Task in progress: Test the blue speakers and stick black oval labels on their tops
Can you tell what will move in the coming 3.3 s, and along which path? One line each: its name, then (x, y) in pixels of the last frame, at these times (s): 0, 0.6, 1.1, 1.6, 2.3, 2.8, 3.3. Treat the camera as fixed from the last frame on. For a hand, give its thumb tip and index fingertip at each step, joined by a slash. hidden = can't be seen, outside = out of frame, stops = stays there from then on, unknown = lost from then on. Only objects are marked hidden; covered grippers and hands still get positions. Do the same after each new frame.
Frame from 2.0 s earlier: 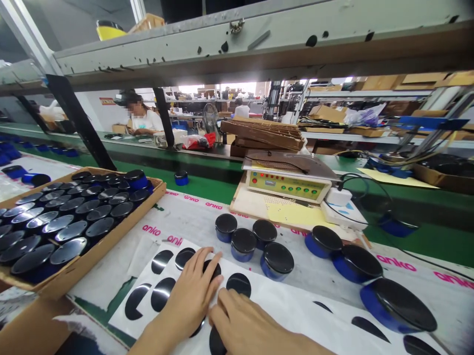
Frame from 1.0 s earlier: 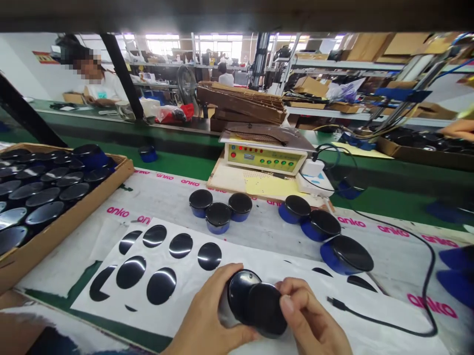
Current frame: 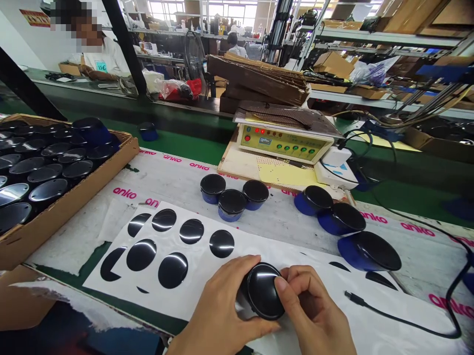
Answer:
blue speaker: (259, 291) (260, 289) (230, 208) (207, 173) (183, 135) stops
blue speaker: (369, 252) (369, 252) (366, 250) (320, 242) (271, 219) (271, 219) (271, 285)
black oval label: (267, 291) (267, 291) (231, 205) (207, 168) (183, 130) stops
black oval label: (221, 244) (221, 244) (221, 244) (221, 244) (217, 252) (254, 273) (316, 308)
left hand: (273, 326)/(258, 260) (267, 316)/(258, 254) (237, 223)/(248, 189) (207, 128)/(201, 128) (217, 287)/(199, 221) (244, 248)/(247, 209) (278, 322)/(276, 254)
right hand: (280, 279)/(286, 301) (279, 278)/(288, 302) (357, 245)/(367, 231) (322, 251)/(307, 225) (222, 267)/(212, 248) unknown

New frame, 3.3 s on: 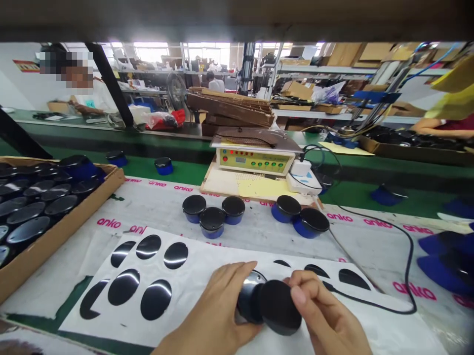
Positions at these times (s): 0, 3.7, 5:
blue speaker: (250, 296) (151, 163) (151, 163)
blue speaker: (233, 209) (242, 300) (241, 302)
black oval label: (280, 307) (150, 159) (150, 159)
black oval label: (156, 299) (270, 301) (241, 297)
left hand: (260, 334)/(254, 264) (248, 335)/(239, 264) (250, 338)/(237, 266)
right hand: (292, 287)/(294, 306) (280, 282)/(283, 302) (254, 280)/(264, 304)

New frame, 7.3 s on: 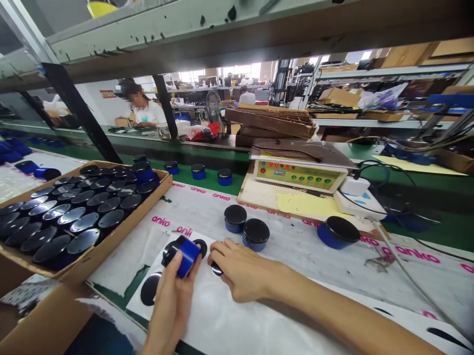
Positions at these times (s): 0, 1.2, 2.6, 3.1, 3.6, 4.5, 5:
blue speaker: (181, 256) (293, 341) (301, 336) (247, 183) (230, 179) stops
blue speaker: (236, 218) (236, 218) (236, 218) (236, 218) (236, 218) (237, 223) (293, 337)
black oval label: (216, 267) hidden hidden (247, 178) (230, 175) stops
black oval label: (181, 289) (181, 289) (181, 289) (181, 289) (181, 289) (259, 317) (317, 338)
left hand: (179, 251)/(186, 245) outside/(296, 305) outside/(299, 290) (251, 200)/(252, 180) (210, 224)/(208, 221) (248, 241)/(240, 221) outside/(292, 299)

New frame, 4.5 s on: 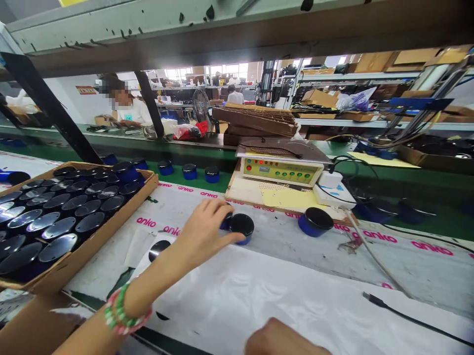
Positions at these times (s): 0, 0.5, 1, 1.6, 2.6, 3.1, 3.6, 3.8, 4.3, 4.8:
blue speaker: (224, 219) (275, 319) (274, 318) (275, 318) (222, 207) (207, 176) stops
blue speaker: (241, 229) (241, 229) (241, 229) (241, 229) (241, 229) (207, 211) (189, 313) (199, 311) (261, 317) (262, 321)
black oval label: (239, 304) (295, 316) (281, 314) (280, 311) (221, 200) (206, 172) stops
black oval label: (183, 253) (183, 253) (183, 253) (183, 253) (183, 253) (183, 253) (176, 252) (188, 222) (281, 307) (268, 310)
left hand: (234, 235)/(227, 217) (284, 353)/(275, 286) (290, 354)/(271, 281) (290, 352)/(270, 280) (228, 174)/(225, 163) (211, 218)/(203, 198) (188, 323)/(188, 284) (199, 326)/(196, 283) outside/(252, 277) (270, 352)/(253, 284)

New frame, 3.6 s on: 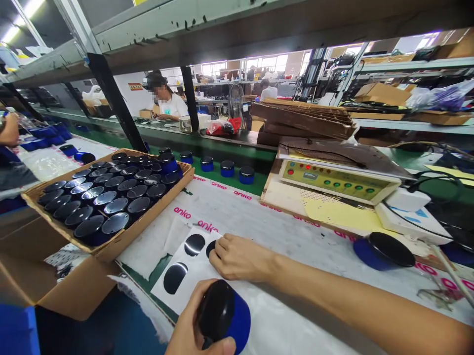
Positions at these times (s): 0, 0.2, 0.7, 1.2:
blue speaker: (224, 318) (233, 318) (302, 345) (304, 349)
black oval label: (212, 249) (226, 222) (341, 352) (325, 352)
left hand: (232, 335)/(223, 286) (238, 338)/(232, 288) outside/(294, 298) outside/(298, 308)
right hand: (218, 257)/(217, 259) (234, 218)/(230, 218) (347, 333)/(343, 338) (339, 327)/outside

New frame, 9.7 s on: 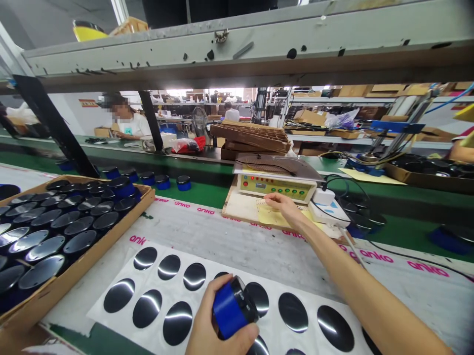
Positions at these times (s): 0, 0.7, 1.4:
blue speaker: (235, 308) (223, 317) (224, 305)
left hand: (248, 321)/(227, 278) (230, 333)/(215, 283) (213, 317)/(209, 255)
right hand: (264, 197)/(264, 199) (256, 199)/(260, 205) (237, 284)/(229, 267)

